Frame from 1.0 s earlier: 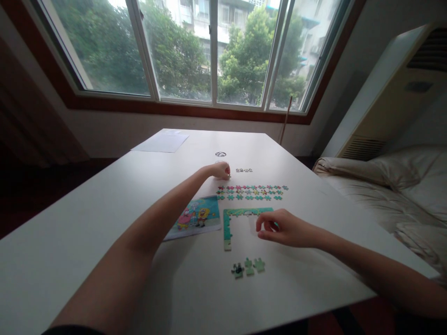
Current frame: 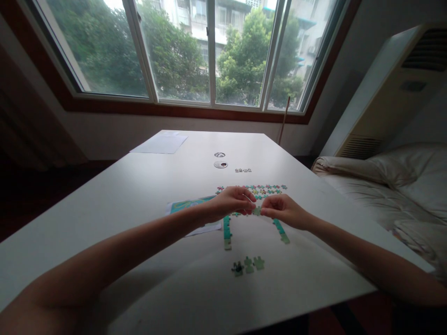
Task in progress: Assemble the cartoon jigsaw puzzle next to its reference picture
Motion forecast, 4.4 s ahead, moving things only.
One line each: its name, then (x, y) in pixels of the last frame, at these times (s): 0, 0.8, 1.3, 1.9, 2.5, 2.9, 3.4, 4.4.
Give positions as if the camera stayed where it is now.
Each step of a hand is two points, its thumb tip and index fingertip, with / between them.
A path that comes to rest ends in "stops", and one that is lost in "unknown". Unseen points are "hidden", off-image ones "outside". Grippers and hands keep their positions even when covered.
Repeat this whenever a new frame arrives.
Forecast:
plain light green puzzle piece: (256, 210) (254, 247) stops
green puzzle piece with yellow and purple marks: (237, 170) (238, 170) (240, 174) (243, 179) (256, 207) (261, 239) (260, 245) (259, 244)
left hand: (257, 207)/(255, 203) (241, 172)/(240, 168) unknown
right hand: (260, 212)/(264, 216) (261, 239)/(266, 240) (255, 251)/(253, 246) (258, 217)/(259, 219) (258, 212)/(260, 216) (267, 246)/(274, 248) (265, 252)/(262, 243) (267, 214)/(270, 215)

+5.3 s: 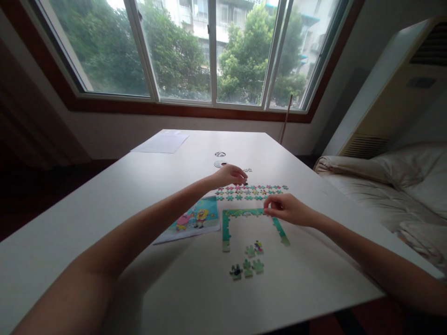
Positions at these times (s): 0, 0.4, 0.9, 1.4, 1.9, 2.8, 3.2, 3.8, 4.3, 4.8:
green puzzle piece with a black spot: (246, 183) (252, 208) (254, 217) (248, 228) stops
green and yellow puzzle piece: (246, 170) (246, 170) (246, 170) (246, 170) (245, 170) (243, 174) (255, 199) (260, 206) (268, 238) (267, 245)
left hand: (246, 180)/(246, 179) (251, 206)/(254, 200) (248, 202)/(252, 197) (234, 187)/(236, 186) (247, 170)/(245, 167) (246, 174)/(245, 172) (255, 202)/(255, 198) (256, 207)/(257, 202) (239, 179)/(238, 178) (250, 172)/(249, 168)
right hand: (264, 212)/(266, 213) (256, 213)/(255, 217) (257, 219)/(259, 224) (256, 230)/(257, 233) (260, 218)/(263, 220) (265, 205)/(267, 207) (261, 206)/(261, 208) (261, 209)/(263, 213) (275, 240)/(276, 242) (272, 241)/(279, 243)

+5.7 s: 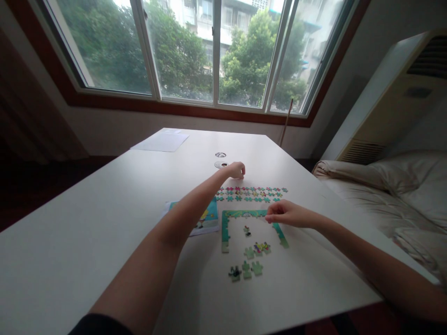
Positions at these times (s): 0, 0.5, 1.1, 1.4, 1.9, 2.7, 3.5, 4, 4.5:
plain light green puzzle piece: (249, 253) (249, 253) (249, 253) (249, 253) (249, 253) (249, 253) (257, 268) (256, 281) (256, 281)
green puzzle piece with yellow and purple marks: (258, 248) (258, 248) (258, 248) (258, 248) (258, 248) (259, 253) (264, 266) (267, 275) (267, 275)
green puzzle piece with a black spot: (247, 232) (247, 232) (247, 232) (247, 232) (247, 232) (247, 232) (247, 232) (247, 232) (261, 243)
green puzzle piece with bluish marks: (243, 177) (259, 200) (257, 222) (257, 229) (257, 229) (257, 229) (257, 229) (257, 232) hidden
light green puzzle piece with a teal tip: (246, 270) (246, 270) (246, 270) (246, 270) (246, 270) (244, 270) (238, 273) (234, 274) (234, 274)
plain light green puzzle piece: (257, 268) (257, 268) (257, 268) (257, 268) (257, 268) (252, 271) (246, 274) (245, 277) (245, 277)
left hand: (248, 174)/(247, 172) (253, 202)/(259, 198) (224, 237)/(230, 240) (219, 253)/(228, 256) (222, 277)/(232, 279) (229, 305)/(248, 287) (233, 316)/(249, 286) (218, 258)/(229, 253) (219, 255)/(228, 255)
right hand: (264, 221)/(271, 225) (260, 206)/(260, 208) (258, 226)/(263, 231) (262, 227)/(268, 230) (268, 264)/(265, 264) (264, 259)/(254, 252) (271, 288)/(257, 280) (262, 235)/(247, 229) (270, 250)/(259, 251)

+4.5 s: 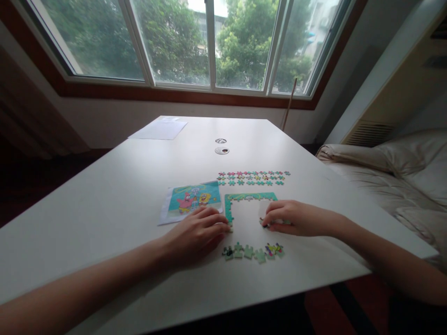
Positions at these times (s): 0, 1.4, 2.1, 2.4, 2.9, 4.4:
plain light green puzzle piece: (260, 256) (260, 256) (262, 255) (257, 223) (257, 224) (238, 227)
green puzzle piece with a black spot: (264, 222) hidden hidden (283, 236) stops
right hand: (273, 229)/(262, 230) (268, 269)/(262, 248) (265, 260)/(266, 254) (259, 223)/(262, 222) (264, 224)/(265, 223) (243, 224)/(244, 226)

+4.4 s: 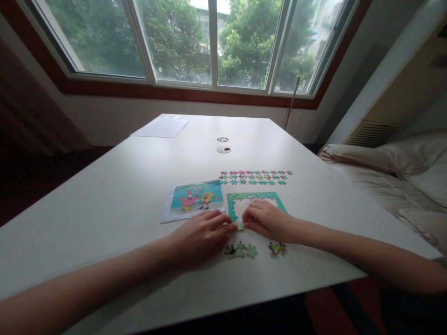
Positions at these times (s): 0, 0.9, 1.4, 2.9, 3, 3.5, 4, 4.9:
green puzzle piece with yellow and purple marks: (274, 248) (274, 248) (274, 248) (274, 248) (274, 248) (272, 251) (250, 226) (245, 224)
left hand: (228, 236)/(240, 231) (168, 196)/(174, 180) (172, 206)/(177, 189) (172, 210)/(177, 188) (173, 210)/(177, 188) (171, 208)/(178, 187) (214, 228)/(223, 222) (230, 234)/(243, 232)
right hand: (245, 223)/(246, 225) (289, 209)/(277, 193) (288, 211)/(276, 194) (281, 211)/(278, 204) (277, 230)/(280, 224) (275, 268)/(272, 249) (251, 228)/(253, 223) (244, 231)/(245, 222)

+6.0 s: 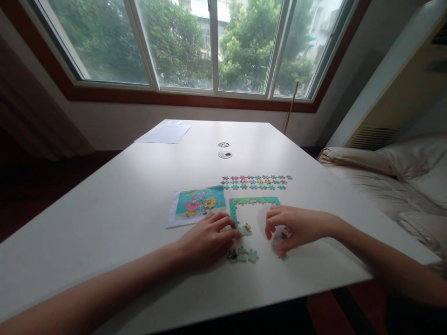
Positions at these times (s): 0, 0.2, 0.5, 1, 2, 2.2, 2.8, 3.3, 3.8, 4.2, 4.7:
green and yellow puzzle piece: (281, 251) (280, 250) (271, 242) (251, 227) stops
plain light green puzzle piece: (253, 256) (253, 256) (253, 256) (253, 256) (253, 256) (253, 256) (253, 256) (253, 256) (254, 256) (265, 251) (265, 252)
left hand: (231, 242)/(244, 239) (230, 240)/(243, 238) (230, 240)/(243, 239) (230, 240)/(244, 239) (227, 238)/(239, 238) (225, 238)/(238, 236) (225, 237)/(238, 235) (220, 247)/(235, 250) (219, 259)/(236, 260) stops
right hand: (278, 257)/(271, 242) (286, 267)/(278, 249) (273, 249)/(272, 244) (253, 227)/(254, 227) (284, 220)/(271, 199) (284, 219)/(270, 198) (287, 227)/(270, 197) (281, 218)/(268, 200) (271, 272)/(257, 267) (275, 257)/(265, 254) (300, 251)/(293, 234)

